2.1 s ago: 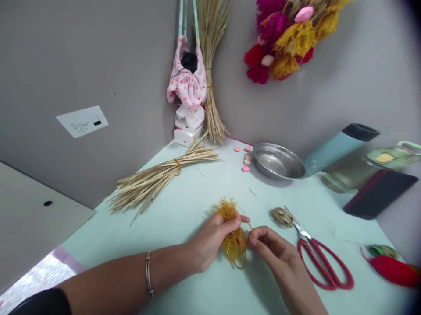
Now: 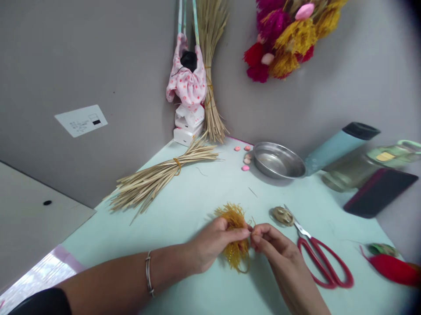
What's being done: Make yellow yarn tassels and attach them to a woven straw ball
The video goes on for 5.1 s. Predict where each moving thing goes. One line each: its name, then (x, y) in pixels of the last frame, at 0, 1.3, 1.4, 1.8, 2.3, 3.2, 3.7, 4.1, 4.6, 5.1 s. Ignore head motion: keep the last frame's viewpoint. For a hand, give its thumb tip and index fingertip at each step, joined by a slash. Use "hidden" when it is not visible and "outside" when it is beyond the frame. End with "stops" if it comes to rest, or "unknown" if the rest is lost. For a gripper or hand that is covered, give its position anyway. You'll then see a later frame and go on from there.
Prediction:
yellow yarn tassel: (234, 237) (232, 236) (232, 236) (232, 237) (229, 233) (231, 236) (231, 236) (231, 237) (239, 251) (234, 238)
left hand: (254, 230)/(253, 232) (248, 237)/(248, 235) (249, 234)/(249, 237) (253, 231)/(244, 236) (248, 226)/(243, 230) (252, 227)/(247, 235) (251, 227)/(247, 234) (251, 228)/(247, 235) (261, 250)/(258, 251) (252, 226)/(252, 234)
right hand: (253, 233)/(254, 240) (256, 232)/(253, 239) (256, 233)/(253, 239) (257, 232)/(256, 234) (254, 234)/(253, 230) (260, 228)/(254, 242) (254, 234)/(255, 246) (265, 226)/(263, 222) (262, 227)/(259, 231) (248, 237)/(249, 253)

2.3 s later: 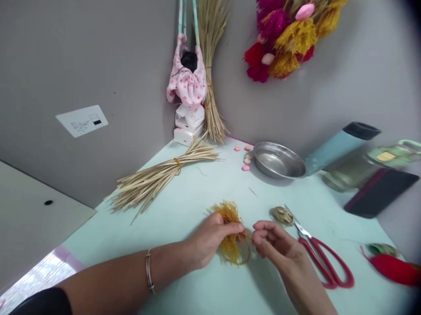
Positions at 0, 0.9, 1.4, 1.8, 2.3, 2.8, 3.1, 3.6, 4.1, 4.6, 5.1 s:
yellow yarn tassel: (230, 233) (231, 236) (231, 235) (232, 237) (239, 251) (234, 238) (234, 239) (235, 240) (235, 245) (235, 243) (233, 238)
left hand: (248, 226)/(243, 229) (252, 227)/(248, 235) (251, 227)/(247, 234) (251, 228)/(247, 235) (261, 249)/(258, 250) (252, 225)/(252, 234) (254, 234)/(251, 236) (252, 232)/(250, 236) (251, 242)/(250, 247) (255, 236)/(251, 238) (251, 234)/(248, 236)
right hand: (254, 234)/(253, 229) (260, 228)/(254, 242) (254, 234)/(255, 245) (265, 226)/(263, 222) (262, 227)/(259, 231) (248, 237)/(249, 253) (256, 231)/(251, 248) (253, 233)/(252, 244) (248, 239)/(251, 247) (250, 237)/(254, 245) (257, 230)/(254, 234)

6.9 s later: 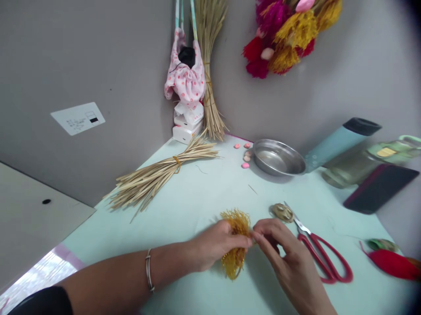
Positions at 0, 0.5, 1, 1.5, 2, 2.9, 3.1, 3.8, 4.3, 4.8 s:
left hand: (256, 242)/(248, 247) (254, 230)/(250, 238) (251, 224)/(251, 233) (252, 231)/(249, 239) (249, 229)/(248, 233) (251, 237)/(242, 241) (249, 231)/(244, 236) (245, 225)/(241, 231) (247, 223)/(240, 232) (252, 237)/(245, 242)
right hand: (255, 234)/(253, 241) (263, 226)/(251, 236) (252, 229)/(252, 243) (251, 230)/(250, 238) (249, 233)/(249, 240) (248, 235)/(249, 241) (245, 236)/(248, 243) (258, 234)/(252, 235) (269, 231)/(264, 222) (254, 235)/(256, 244)

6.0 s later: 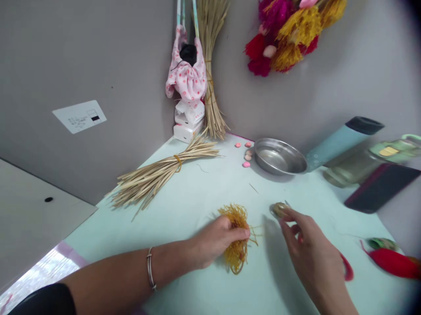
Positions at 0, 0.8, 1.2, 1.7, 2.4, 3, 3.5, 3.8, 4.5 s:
yellow yarn tassel: (236, 237) (232, 231) (232, 232) (242, 249) (236, 234) stops
left hand: (255, 232)/(248, 235) (248, 221)/(244, 224) (249, 222)/(246, 226) (265, 247)/(259, 249) (252, 223)/(247, 230) (254, 235)/(250, 233) (251, 232)/(249, 236) (253, 226)/(249, 233) (247, 225)/(239, 229)
right hand: (275, 223)/(274, 218) (254, 240)/(256, 251) (266, 230)/(262, 221) (278, 225)/(273, 217) (253, 231)/(254, 244) (253, 233)/(253, 237) (251, 234)/(252, 241) (250, 233)/(251, 240) (259, 239)/(246, 233)

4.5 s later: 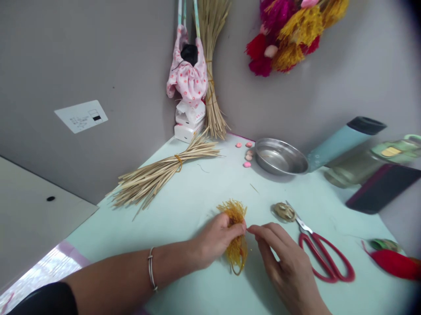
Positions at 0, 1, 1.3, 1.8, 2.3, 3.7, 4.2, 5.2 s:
yellow yarn tassel: (235, 235) (241, 242) (238, 239) (236, 234) stops
left hand: (247, 224)/(239, 229) (262, 244)/(255, 244) (259, 235)/(253, 237) (255, 228)/(250, 232) (258, 231)/(253, 241) (254, 228)/(249, 234) (252, 224)/(247, 230) (254, 228)/(248, 236)
right hand: (260, 239)/(247, 233) (259, 229)/(258, 242) (265, 226)/(262, 235) (265, 228)/(263, 232) (253, 229)/(262, 253) (250, 234)/(254, 242) (253, 230)/(253, 230) (259, 228)/(254, 233)

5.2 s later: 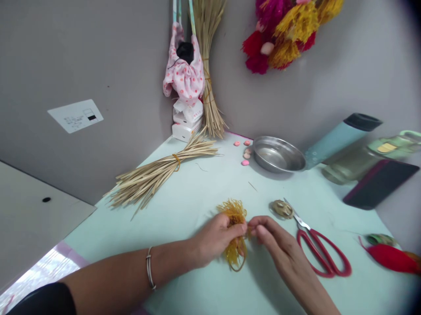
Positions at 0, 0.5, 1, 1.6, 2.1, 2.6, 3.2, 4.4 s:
right hand: (256, 225)/(252, 231) (270, 219)/(265, 227) (257, 224)/(256, 234) (257, 229)/(256, 231) (260, 236)/(245, 228) (261, 238)/(244, 227) (251, 235)/(247, 233) (256, 225)/(250, 245)

